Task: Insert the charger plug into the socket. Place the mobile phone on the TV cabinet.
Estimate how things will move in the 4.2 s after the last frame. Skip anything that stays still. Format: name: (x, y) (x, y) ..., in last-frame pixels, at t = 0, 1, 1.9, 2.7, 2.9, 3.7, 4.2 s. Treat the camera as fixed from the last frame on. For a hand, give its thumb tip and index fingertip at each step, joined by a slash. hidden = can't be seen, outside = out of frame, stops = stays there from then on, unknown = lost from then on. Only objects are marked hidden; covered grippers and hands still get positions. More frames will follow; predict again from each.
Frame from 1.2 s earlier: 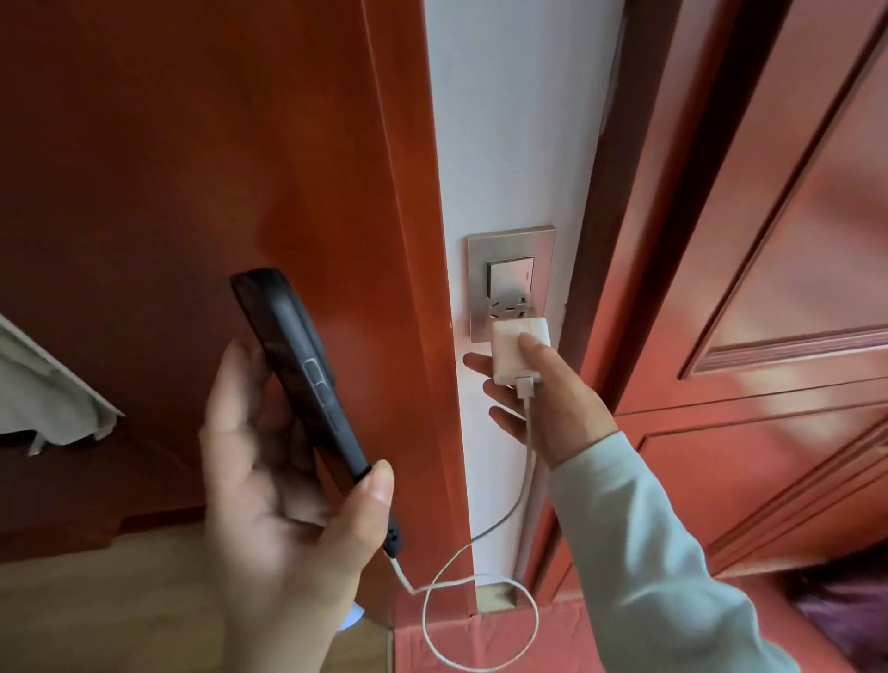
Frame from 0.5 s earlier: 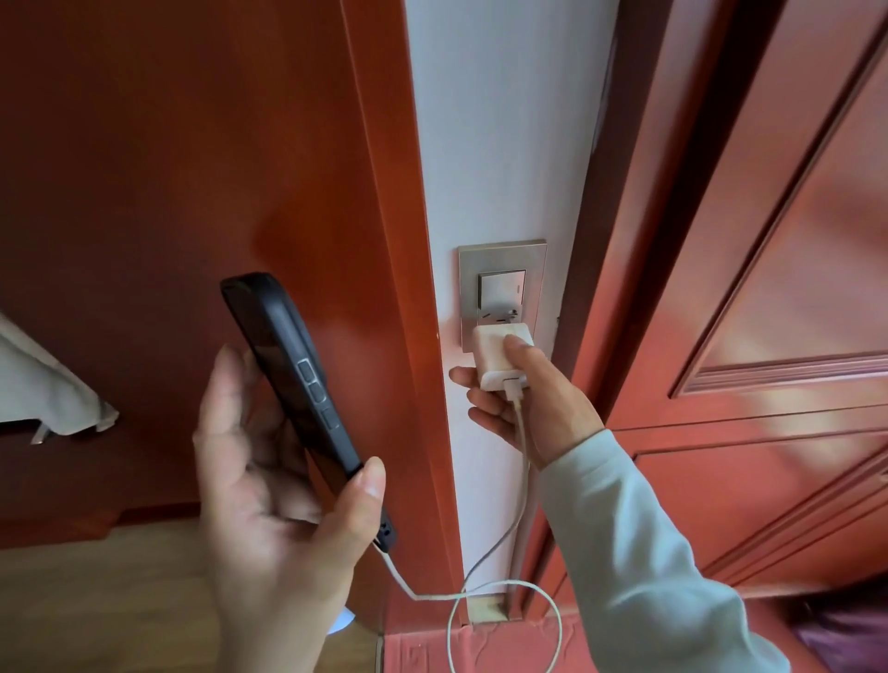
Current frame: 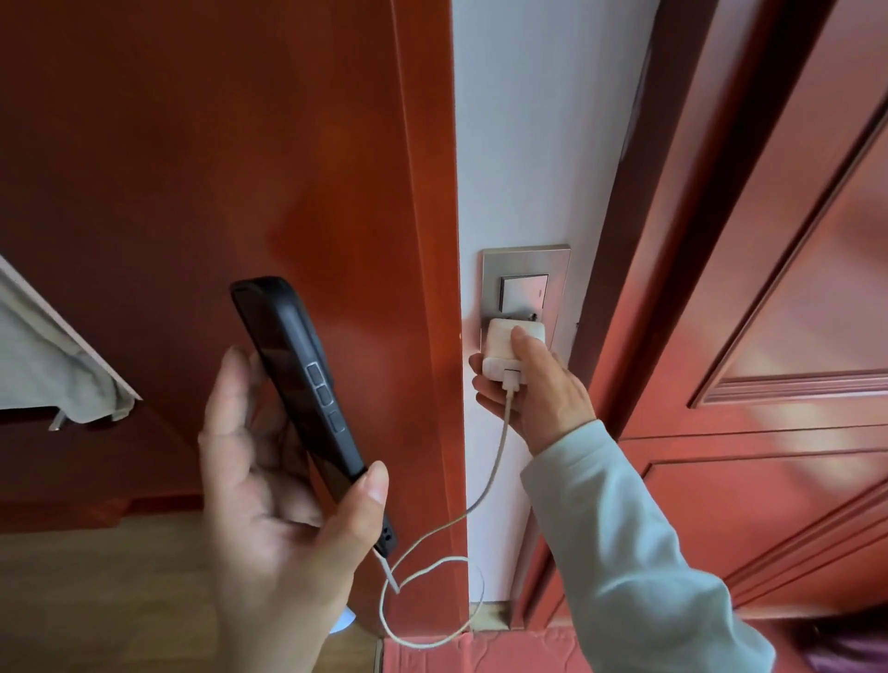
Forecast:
black mobile phone: (311, 407) (303, 412) (145, 466) outside outside (99, 432) (201, 451)
white charger plug with cable: (511, 350) (516, 343) (443, 368) outside hidden hidden hidden
left hand: (389, 480)/(268, 355) (373, 491)/(261, 361) (234, 515)/(88, 416) outside outside (121, 445)/(86, 408) (216, 468)/(194, 431)
right hand: (510, 331)/(494, 344) (521, 319)/(495, 338) (487, 341)/(522, 342) outside outside (110, 396)/(133, 379) (217, 416)/(227, 405)

